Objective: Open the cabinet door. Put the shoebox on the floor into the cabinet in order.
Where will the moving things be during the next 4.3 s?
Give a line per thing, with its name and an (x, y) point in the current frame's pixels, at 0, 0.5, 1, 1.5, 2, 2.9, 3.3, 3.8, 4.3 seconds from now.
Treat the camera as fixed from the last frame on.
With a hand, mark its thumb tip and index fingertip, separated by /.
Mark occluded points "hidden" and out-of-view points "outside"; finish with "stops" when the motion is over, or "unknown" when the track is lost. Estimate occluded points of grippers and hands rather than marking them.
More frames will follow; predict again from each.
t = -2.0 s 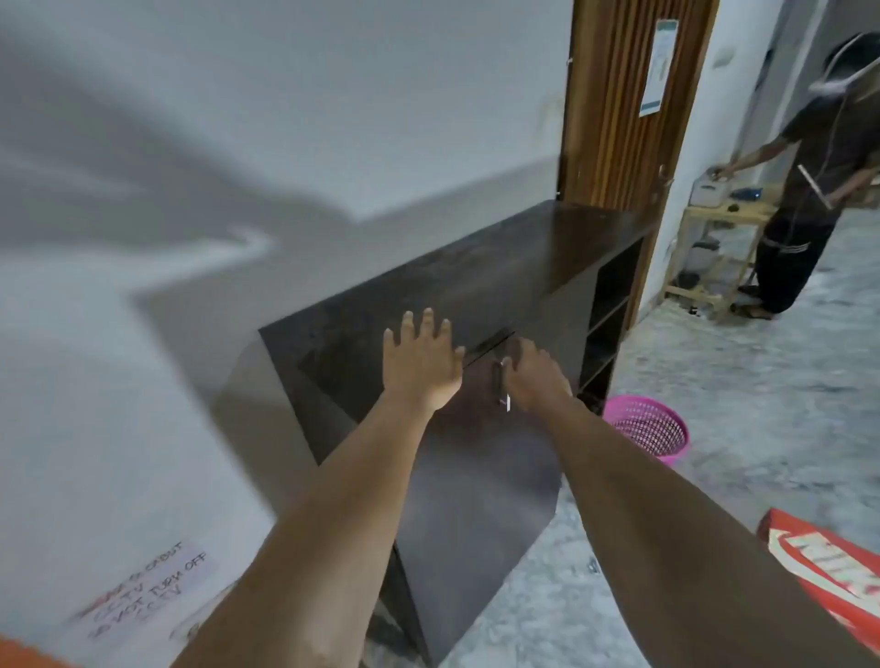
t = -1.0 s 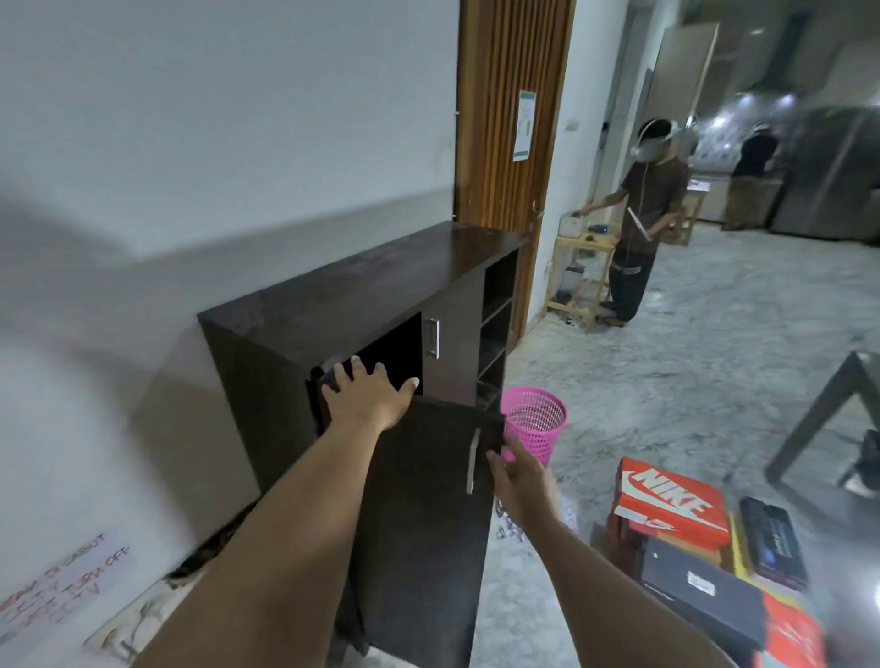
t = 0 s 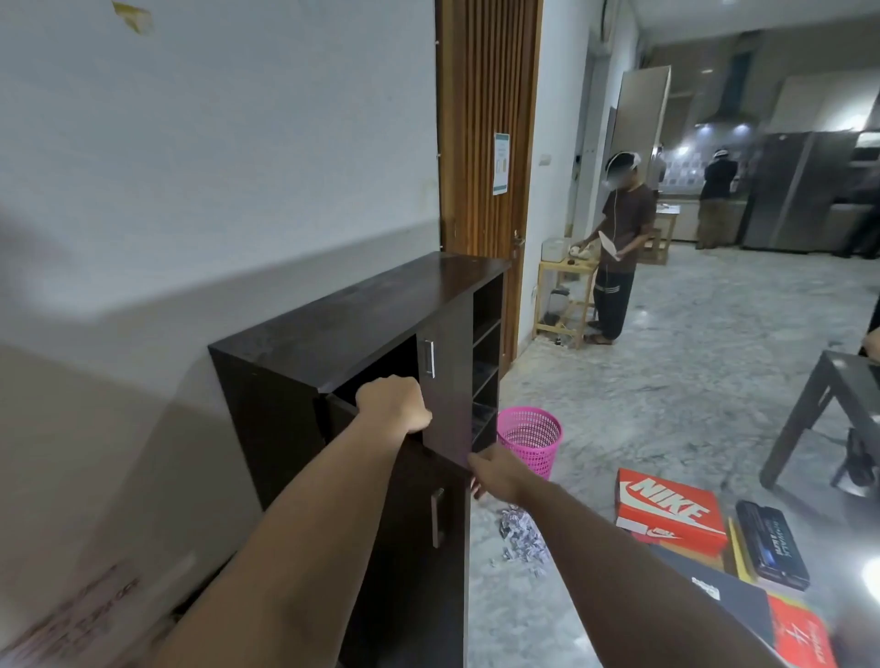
dark wooden cabinet door: (410, 565) (409, 584) stops
dark wooden cabinet door: (447, 386) (447, 386) (448, 398) (488, 407) (516, 394) (493, 518) stops
left hand: (422, 413)/(405, 415) (422, 327)/(407, 314) (421, 318)/(407, 309) (421, 317)/(406, 309) (455, 324)/(437, 302) (549, 364)/(534, 347) (671, 410)/(647, 401) (704, 484)/(680, 488) (662, 565)/(651, 566)
right hand: (471, 457)/(466, 490) (457, 352)/(459, 368) (431, 337)/(429, 357) (503, 345)/(515, 361) (542, 328)/(566, 330) (606, 362)/(642, 368) (742, 429)/(758, 455) (758, 511)/(775, 527) (749, 604)/(769, 625)

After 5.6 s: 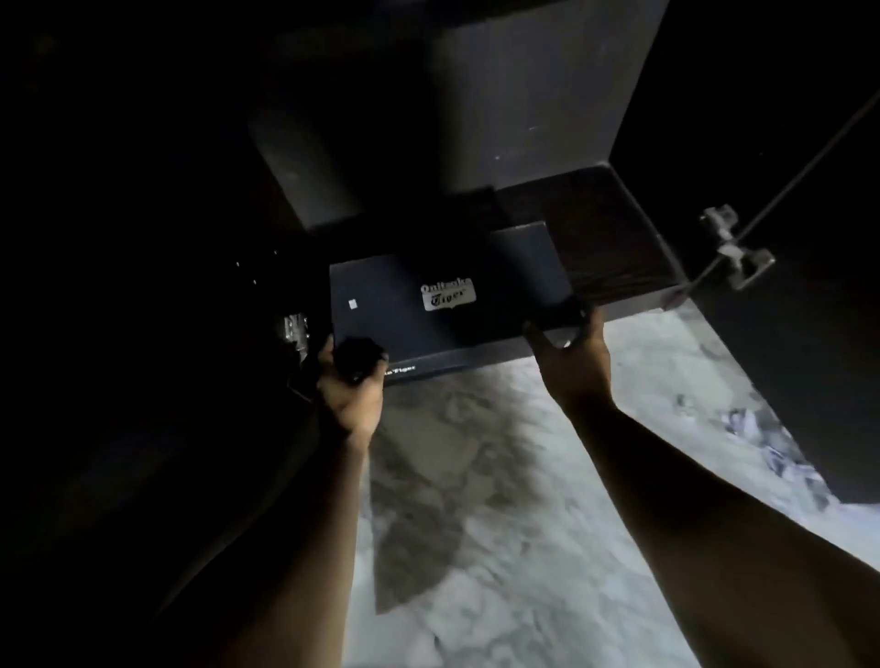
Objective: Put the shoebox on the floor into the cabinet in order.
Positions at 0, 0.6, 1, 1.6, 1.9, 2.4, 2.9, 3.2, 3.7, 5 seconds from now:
black Onitsuka Tiger shoebox: (448, 300) (392, 259) (383, 301) stops
brown shoebox with diamond logo: outside outside outside outside outside outside (569, 312) (403, 200) (369, 193) hidden
left hand: (375, 371)/(342, 353) (413, 286)/(398, 296) (695, 447)/(688, 461) outside outside outside/(854, 647) (445, 322)/(425, 318) (321, 231)/(300, 239) (301, 231)/(275, 245) outside
right hand: (526, 325)/(566, 306) (489, 247)/(540, 238) (781, 493)/(773, 488) unknown

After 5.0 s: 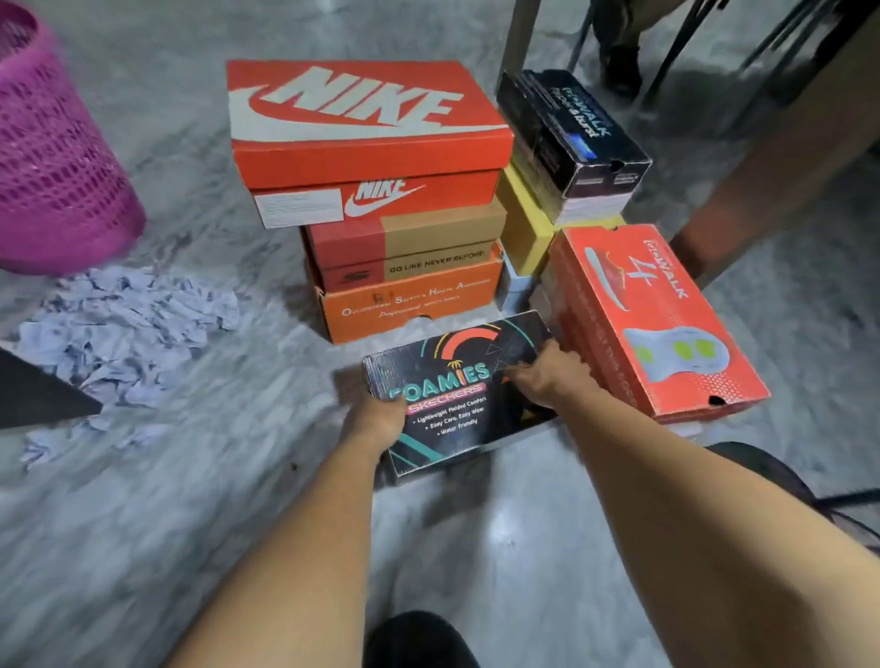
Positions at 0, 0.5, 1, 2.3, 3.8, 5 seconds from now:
black Skechers Foamies shoebox: (463, 390) (318, 466) hidden hidden hidden hidden
red GoWalk 4 shoebox: (653, 324) (653, 324) hidden hidden (448, 380) outside
left hand: (408, 389)/(400, 408) (224, 483)/(238, 500) unknown
right hand: (499, 367)/(543, 353) (412, 427)/(440, 423) outside outside (491, 380)/(509, 364) outside

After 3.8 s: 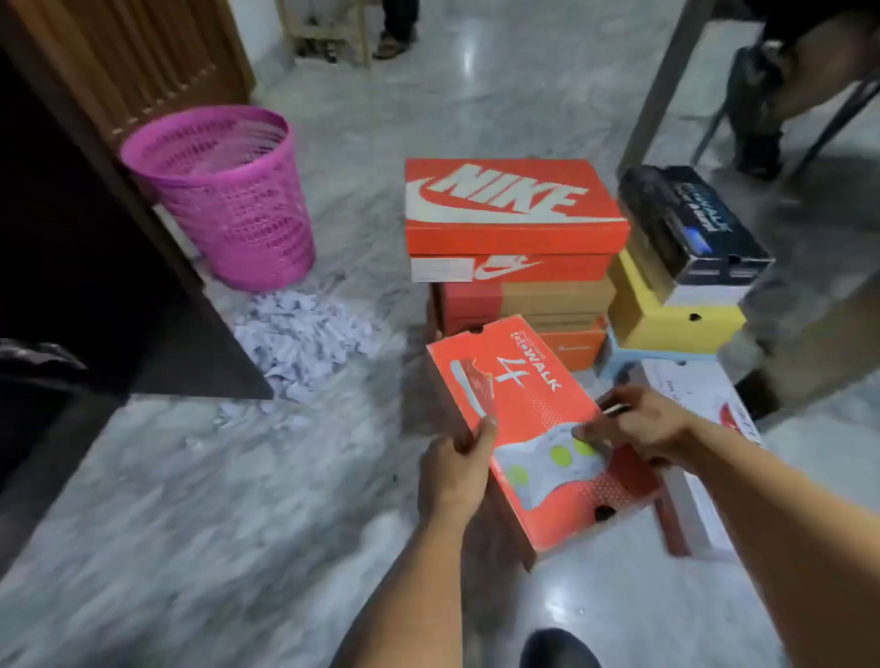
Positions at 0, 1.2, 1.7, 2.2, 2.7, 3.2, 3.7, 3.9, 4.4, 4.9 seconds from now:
red GoWalk 4 shoebox: (539, 430) outside outside outside stops
white Skechers ArchFit shoebox: (701, 441) (701, 441) (701, 441) (701, 441) (701, 441) (667, 455) (387, 483) (227, 526) outside outside
left hand: (493, 413)/(482, 463) outside outside (80, 494)/(98, 516) (523, 422)/(514, 444) (604, 455)/(576, 444) (354, 462)/(352, 483) (191, 523)/(202, 540) outside outside
right hand: (580, 437)/(598, 426) outside outside (158, 431)/(169, 437) (614, 392)/(620, 385) (651, 480)/(698, 472) (427, 521)/(410, 468) (301, 538)/(281, 479) outside outside

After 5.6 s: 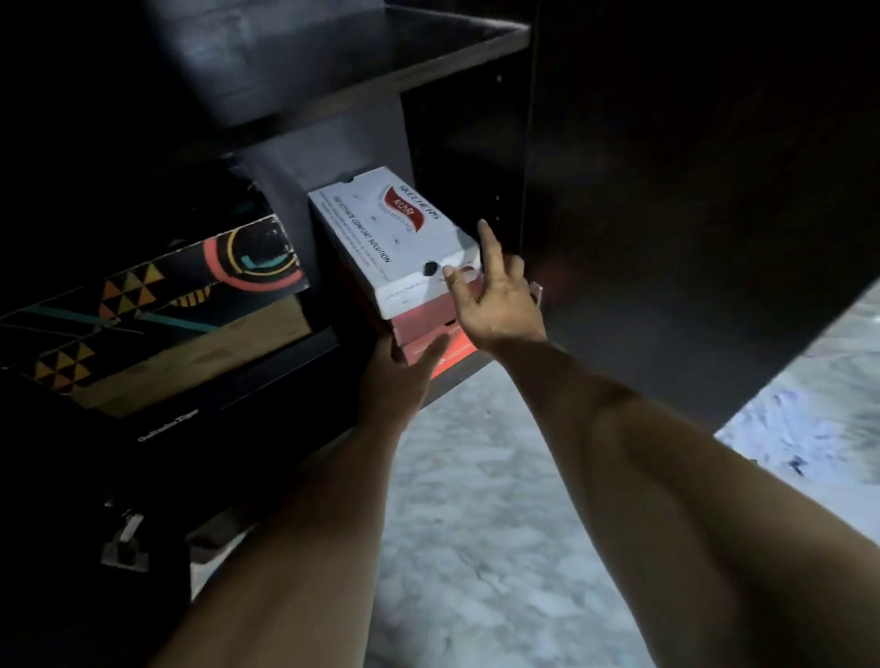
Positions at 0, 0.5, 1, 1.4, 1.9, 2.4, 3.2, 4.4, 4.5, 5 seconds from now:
white Skechers ArchFit shoebox: (392, 241) (414, 281) stops
red Nike shoebox: outside outside outside outside (786, 596) (186, 145) outside hidden hidden hidden
left hand: (446, 336)/(421, 336) (808, 504)/(782, 493) outside outside unknown
right hand: (449, 269)/(484, 223) outside/(870, 505) unknown

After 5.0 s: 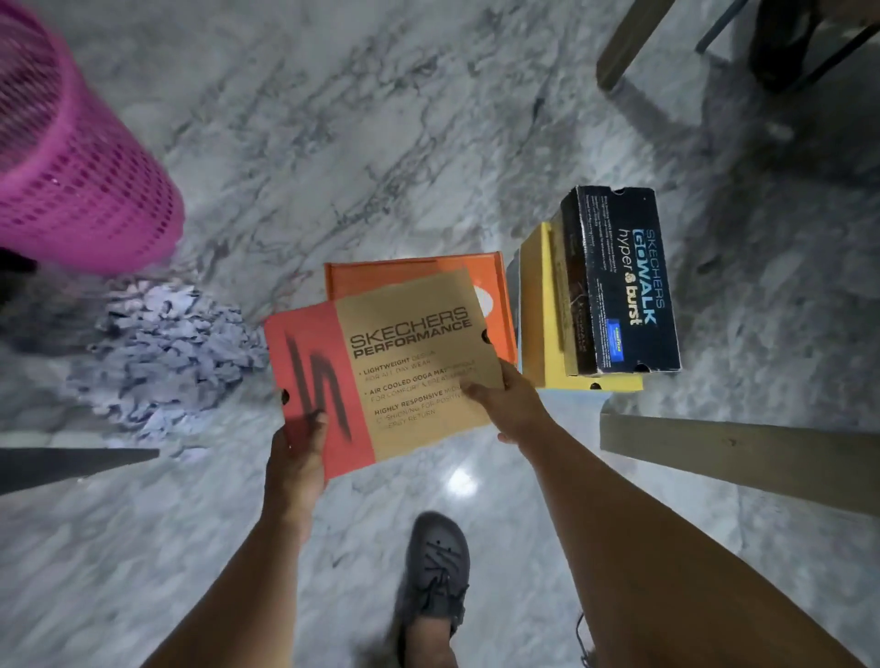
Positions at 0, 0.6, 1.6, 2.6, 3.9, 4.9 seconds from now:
tan and red Skechers Performance shoebox: (385, 369) outside hidden hidden hidden hidden
orange Dr. Osha shoebox: (426, 296) (426, 296) (426, 296) (426, 296) (360, 403) hidden
right hand: (465, 384)/(477, 362) outside unknown

